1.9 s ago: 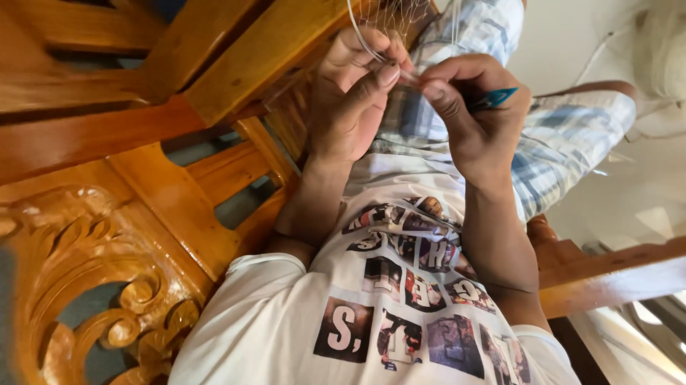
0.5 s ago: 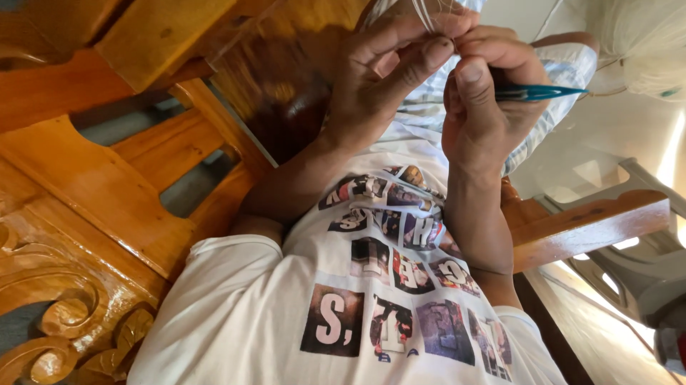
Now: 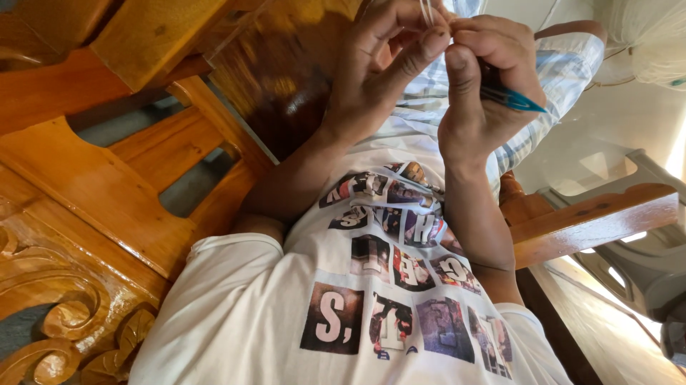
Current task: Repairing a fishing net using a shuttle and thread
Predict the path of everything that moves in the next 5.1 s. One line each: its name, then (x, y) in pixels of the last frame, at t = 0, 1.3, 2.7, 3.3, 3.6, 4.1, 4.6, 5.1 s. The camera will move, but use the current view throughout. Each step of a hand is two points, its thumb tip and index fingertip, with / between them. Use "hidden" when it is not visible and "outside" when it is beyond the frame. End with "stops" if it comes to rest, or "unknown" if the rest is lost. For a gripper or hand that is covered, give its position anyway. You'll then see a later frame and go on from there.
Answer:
blue netting shuttle: (504, 96) (543, 52) (535, 35) (507, 46) (503, 46) (495, 57) (434, 122) (479, 71)
clear fishing net with white edge cord: (431, 17) (439, 8) outside (453, 24) (452, 25) (454, 17) (443, 10) (452, 18)
left hand: (439, 39)/(441, 34) (436, 37)/(441, 8) (438, 36)/(442, 31) (454, 70)/(459, 64) (454, 74)/(460, 68) (452, 75)/(456, 64) (444, 55)/(457, 48) (452, 57)/(462, 54)
right hand: (455, 49)/(457, 41) (476, 16)/(473, 10) (536, 60)/(524, 2) (505, 40)/(508, 30) (508, 38)/(511, 30) (458, 74)/(486, 34) (391, 147)/(435, 138) (434, 85)/(494, 48)

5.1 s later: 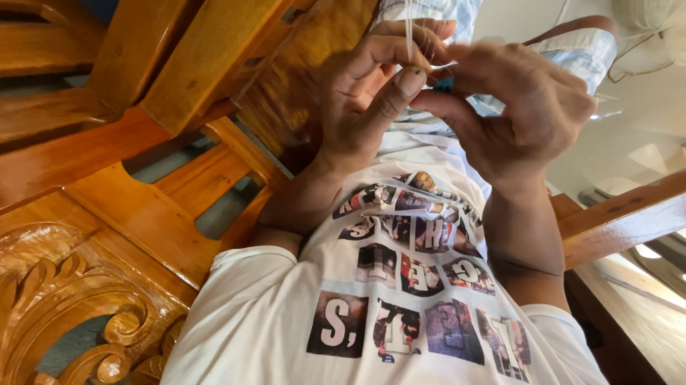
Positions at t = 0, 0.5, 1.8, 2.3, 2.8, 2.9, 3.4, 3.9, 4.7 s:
blue netting shuttle: (448, 82) hidden (549, 129) (535, 109) (567, 140) (506, 165) (502, 113) (500, 124) (516, 99)
clear fishing net with white edge cord: (411, 43) (421, 53) (461, 75) (463, 64) (460, 73) (456, 71) (443, 93) (449, 100) (442, 78)
left hand: (415, 75)/(427, 71) (421, 81)/(432, 80) (472, 103)/(482, 90) (474, 89)/(481, 81) (469, 99)/(465, 100) (478, 108)/(461, 98) (454, 135)/(455, 129) (455, 140)/(461, 132) (441, 122)/(445, 118)
right hand: (411, 100)/(457, 62) (566, 197)/(588, 224) (486, 124)/(498, 104) (491, 83)/(496, 90) (506, 147)/(506, 134) (496, 190)/(469, 150) (482, 109)/(490, 108) (488, 117)/(494, 117) (496, 102)/(502, 100)

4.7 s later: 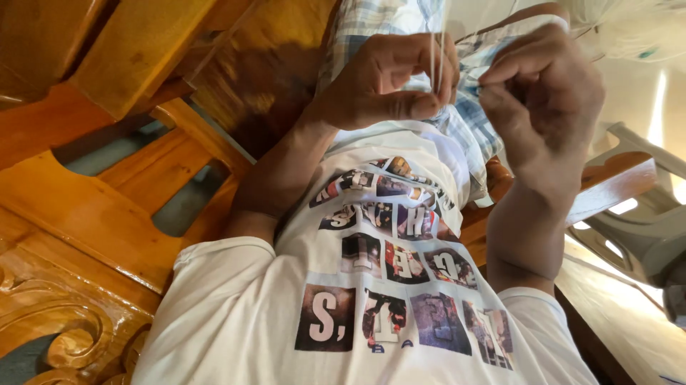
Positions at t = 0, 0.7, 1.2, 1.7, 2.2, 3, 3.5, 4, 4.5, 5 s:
blue netting shuttle: (504, 86) (500, 64) (473, 79) (618, 167) (499, 69) (543, 44) (539, 43) (580, 27) (539, 44) (507, 57)
clear fishing net with white edge cord: (437, 62) (440, 47) (443, 53) (420, 46) (420, 48) outside outside outside (406, 29) (403, 28)
left hand: (437, 108)/(438, 104) (442, 75)/(447, 83) (444, 89)/(450, 88) (433, 80)/(436, 71) (424, 79)/(429, 63) (392, 13)/outside outside outside (417, 56)/(424, 53) (415, 53)/(419, 47)
right hand: (484, 89)/(489, 86) (481, 57)/(486, 62) (458, 86)/(467, 70) (509, 117)/(520, 121) (434, 84)/(446, 56) (464, 15)/(461, 14) (469, 21)/(462, 22) outside/(515, 16) (462, 45)/(463, 27) (441, 16)/(448, 31)

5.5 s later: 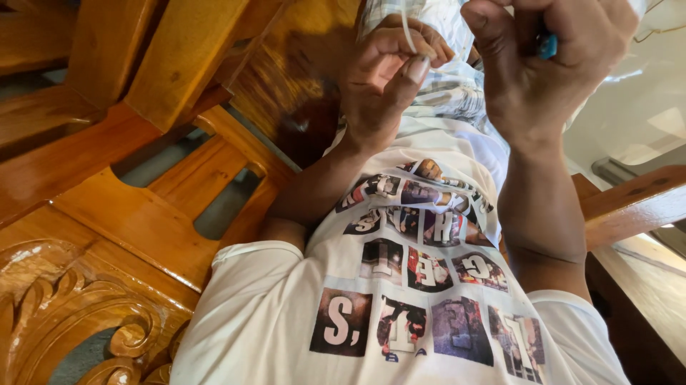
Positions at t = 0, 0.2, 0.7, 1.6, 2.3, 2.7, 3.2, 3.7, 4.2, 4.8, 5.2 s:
blue netting shuttle: (547, 46) (543, 57) (522, 48) (518, 20) (512, 27) (480, 50) (486, 95) (576, 51) (496, 41) (423, 31) (628, 156)
clear fishing net with white edge cord: (407, 32) (409, 29) (421, 25) (418, 1) outside (409, 10) (389, 26) outside outside outside (308, 8)
left hand: (426, 61)/(427, 56) (428, 59)/(430, 54) (432, 58)/(436, 46) (424, 35)/(424, 24) (436, 14)/(442, 8) (418, 37)/(418, 49) (417, 62)/(410, 84) (352, 3)/outside (364, 20)/outside (405, 55)/(383, 41) (404, 69)/(389, 76)
right hand: (476, 8)/(499, 31) (481, 9)/(483, 21) (443, 39)/(450, 33) (451, 4)/(448, 22) (471, 6)/(459, 29) (445, 26)/(443, 46) (433, 43)/(450, 44) (563, 35)/(525, 47) outside (419, 60)/(426, 33) (635, 180)/outside

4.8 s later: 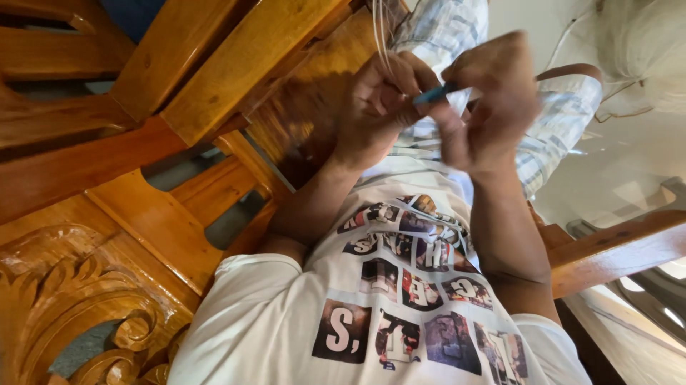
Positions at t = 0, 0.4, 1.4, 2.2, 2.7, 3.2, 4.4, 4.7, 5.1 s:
blue netting shuttle: (442, 92) (594, 199) (470, 114) (469, 124) (467, 168) (492, 153) (496, 176) (519, 154) (482, 184)
clear fishing net with white edge cord: (384, 41) (356, 65) (400, 83) (413, 91) (420, 106) (370, 98) (403, 109) (394, 110) (410, 106)
left hand: (426, 108)/(409, 96) (425, 117)/(411, 121) (440, 158)/(412, 121) (443, 162)/(420, 131) (437, 145)/(426, 142) (397, 108)/(403, 136) (430, 124)/(423, 139) (421, 124)/(421, 138) (455, 147)/(423, 132)
right hand: (439, 112)/(442, 94) (600, 219)/(657, 215) (478, 116)/(468, 125) (451, 122)/(459, 118) (503, 162)/(478, 165) (445, 144)/(469, 116) (450, 165)/(446, 155) (477, 149)/(471, 144) (458, 207)/(459, 175)

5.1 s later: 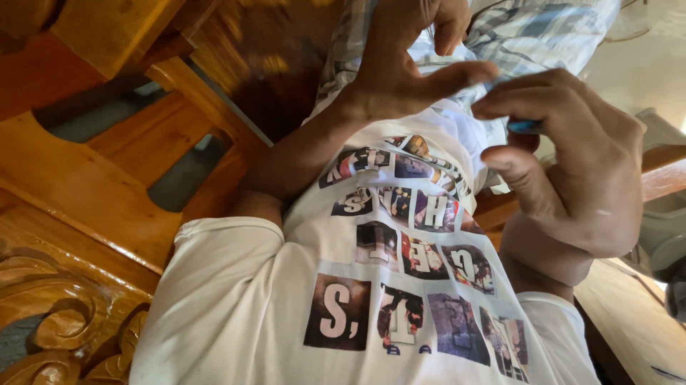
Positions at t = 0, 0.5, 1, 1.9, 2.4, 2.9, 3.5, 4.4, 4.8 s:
blue netting shuttle: (523, 125) (527, 15) (477, 3) (487, 43) (494, 222) (479, 139) outside outside outside
clear fishing net with white edge cord: (429, 9) hidden hidden (423, 13) (429, 7) outside outside outside outside
left hand: (492, 73)/(441, 52) (437, 19)/(424, 53) (435, 7)/(419, 42) (439, 45)/(457, 34) (456, 44)/(444, 76) (494, 5)/(451, 52) outside outside outside
right hand: (490, 158)/(487, 112) (547, 25)/(538, 11) (521, 2)/(509, 1) (445, 73)/(457, 40) (471, 187)/(495, 194) (459, 104)/(462, 66) outside outside outside

